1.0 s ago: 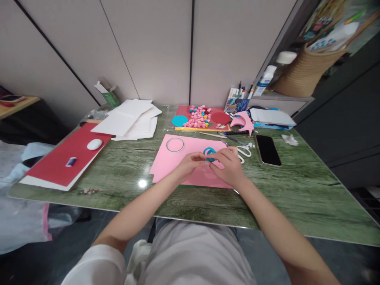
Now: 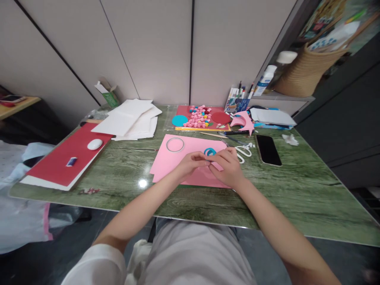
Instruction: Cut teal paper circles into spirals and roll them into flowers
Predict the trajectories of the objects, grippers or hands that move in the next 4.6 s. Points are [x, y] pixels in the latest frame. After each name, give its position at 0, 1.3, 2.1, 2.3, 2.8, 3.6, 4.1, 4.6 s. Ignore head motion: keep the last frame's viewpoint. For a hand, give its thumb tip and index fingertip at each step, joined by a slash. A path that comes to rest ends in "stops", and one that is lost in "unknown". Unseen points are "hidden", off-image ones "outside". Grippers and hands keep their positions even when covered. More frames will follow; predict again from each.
left hand: [210, 164]/[210, 160] [208, 162]/[211, 159] [209, 163]/[212, 160] [209, 163]/[212, 159] [209, 161]/[210, 157] [208, 158]/[210, 153] [206, 156]/[208, 156] [204, 152]/[205, 157]

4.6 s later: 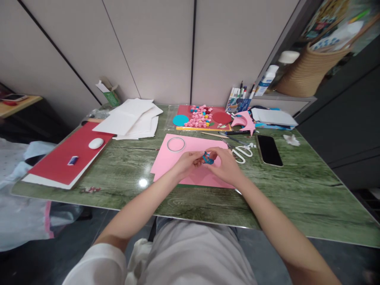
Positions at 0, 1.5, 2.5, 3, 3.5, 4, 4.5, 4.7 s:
teal paper spiral: [208, 158] [212, 174] [206, 156] [206, 154] [211, 167] [214, 172] [208, 169] [209, 169]
left hand: [205, 152]/[207, 157] [212, 169]/[212, 173] [209, 160]/[210, 161] [209, 158]/[210, 160] [208, 157]/[205, 154] [211, 165]/[210, 159] stops
right hand: [206, 164]/[206, 152] [212, 168]/[207, 168] [213, 160]/[206, 158] [209, 160]/[205, 155] [209, 162]/[207, 159] [210, 164]/[210, 163] [208, 169]/[203, 166] [208, 167]/[205, 169]

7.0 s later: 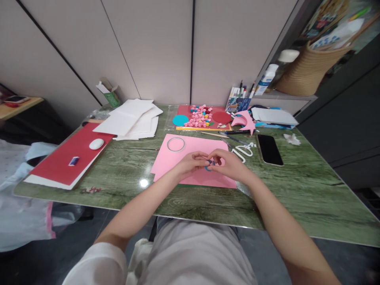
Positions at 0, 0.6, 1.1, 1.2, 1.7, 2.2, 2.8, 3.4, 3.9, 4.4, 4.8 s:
teal paper spiral: [210, 165] [204, 158] [202, 157] [202, 157] [203, 158] [208, 160] [204, 160] [203, 162] [203, 166] stops
left hand: [209, 164]/[208, 157] [205, 157]/[204, 151] [206, 156]/[204, 150] [206, 155]/[204, 151] [207, 157]/[206, 151] [208, 159]/[206, 153] [208, 158]/[205, 153] [207, 158]/[206, 152] [207, 163]/[208, 156] [208, 160]/[208, 155] [209, 160]/[208, 155]
right hand: [211, 167]/[209, 161] [210, 160]/[206, 155] [208, 163]/[205, 152] [208, 163]/[206, 152] [206, 164]/[206, 154] [211, 157]/[211, 153] [212, 154]/[211, 152] [208, 160]/[207, 155] [209, 163]/[207, 153] [210, 161]/[205, 151] [208, 162]/[205, 151]

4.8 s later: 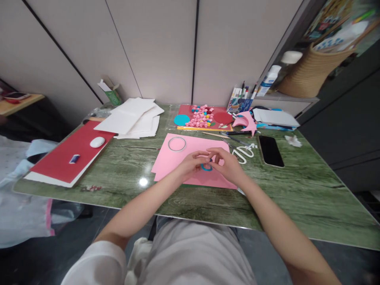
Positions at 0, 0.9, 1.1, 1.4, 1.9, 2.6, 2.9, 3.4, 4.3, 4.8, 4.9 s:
right hand: [209, 163]/[207, 151] [210, 162]/[207, 149] [209, 163]/[207, 151] [211, 163]/[208, 149] [209, 165]/[205, 149] [210, 166]/[206, 150] [210, 168]/[204, 150] [210, 167]/[206, 149] [214, 161]/[211, 147] [212, 164]/[208, 160] [212, 162]/[211, 160]

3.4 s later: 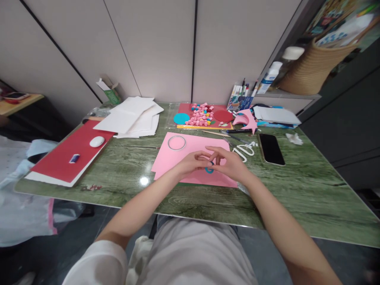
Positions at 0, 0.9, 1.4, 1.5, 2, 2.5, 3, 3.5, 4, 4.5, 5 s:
teal paper spiral: [210, 169] [209, 166] [209, 163] [210, 163] [209, 160] [208, 159] [207, 160] [207, 165] stops
left hand: [212, 165]/[212, 158] [210, 163]/[210, 157] [209, 160]/[209, 154] [210, 161]/[208, 153] [211, 162]/[208, 155] [207, 156]/[204, 151] [206, 157]/[205, 151] [208, 159]/[208, 154] [209, 158]/[208, 153] [211, 165]/[212, 156] [210, 161]/[210, 154]
right hand: [210, 166]/[206, 147] [214, 160]/[210, 145] [212, 163]/[208, 158] [212, 161]/[210, 158] [210, 158]/[210, 157] [213, 154]/[210, 152] [209, 160]/[208, 154] [209, 161]/[207, 150] [209, 160]/[206, 147] [208, 164]/[203, 152] [210, 161]/[203, 149]

